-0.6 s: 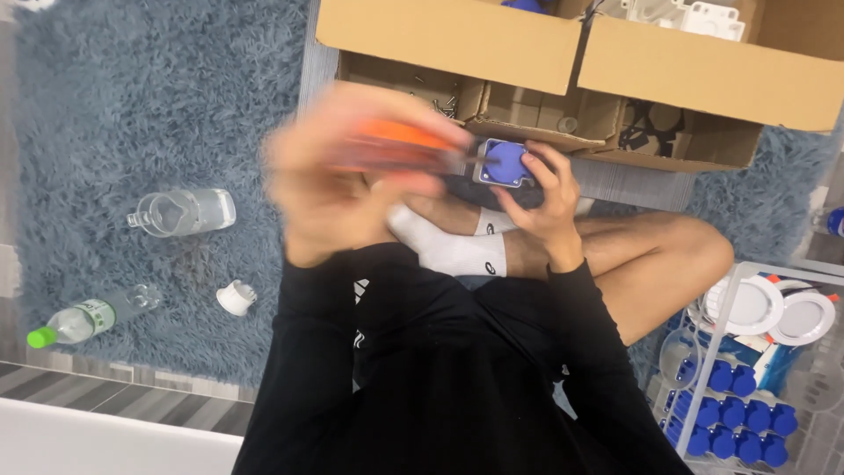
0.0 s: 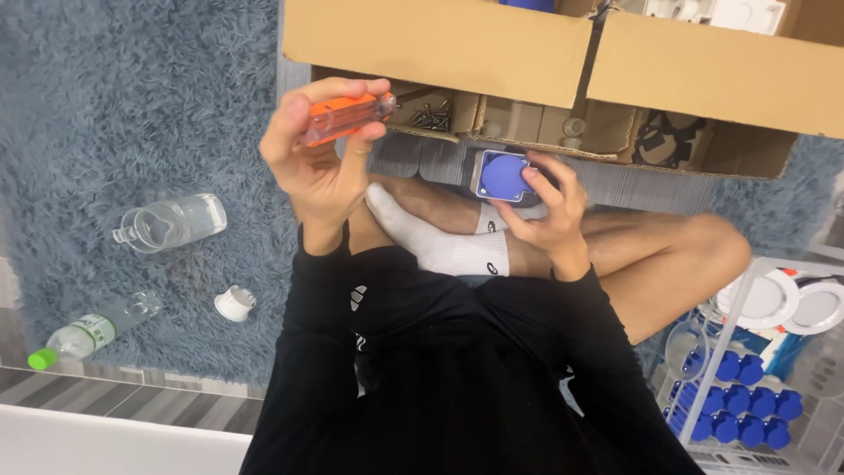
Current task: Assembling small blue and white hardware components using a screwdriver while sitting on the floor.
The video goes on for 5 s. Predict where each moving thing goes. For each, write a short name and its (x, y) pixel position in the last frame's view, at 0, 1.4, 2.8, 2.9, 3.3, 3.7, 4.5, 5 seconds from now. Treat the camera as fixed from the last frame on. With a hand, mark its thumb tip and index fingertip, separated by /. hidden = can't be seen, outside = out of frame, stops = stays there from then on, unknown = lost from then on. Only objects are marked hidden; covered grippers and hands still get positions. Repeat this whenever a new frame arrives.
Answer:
orange-handled screwdriver: (363, 113) (398, 249) (404, 246) (403, 245) (403, 246) (363, 243) (377, 147) (457, 136)
blue and white socket assembly: (502, 177) (493, 169) (493, 169) (493, 169) (493, 169) (493, 169) (493, 152) (491, 156)
small metal screw: hidden (491, 239) (507, 240) (505, 240) (502, 242) (471, 241) hidden hidden
left hand: (383, 127)/(304, 105) (397, 256)/(326, 220) (400, 252)/(330, 219) (398, 250)/(328, 216) (401, 249)/(332, 215) (360, 248)/(280, 226) (403, 145)/(319, 109) (481, 145)/(458, 94)
right hand: (494, 191)/(528, 169) (494, 247)/(493, 231) (518, 242)/(518, 232) (517, 243)/(517, 234) (509, 246)/(512, 238) (507, 226)/(518, 209) (473, 174)/(485, 179) (472, 181)/(481, 188)

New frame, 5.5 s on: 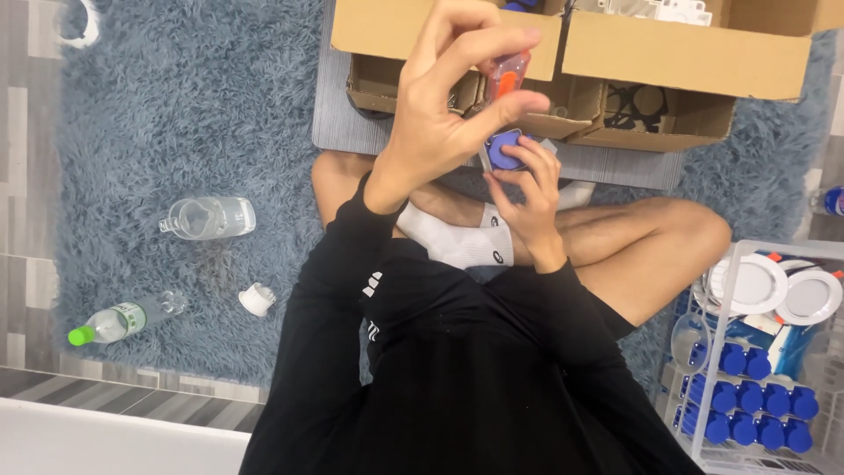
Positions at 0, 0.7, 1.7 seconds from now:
left hand: (548, 109)/(533, 42) (530, 91)/(534, 39) (528, 90)/(543, 39)

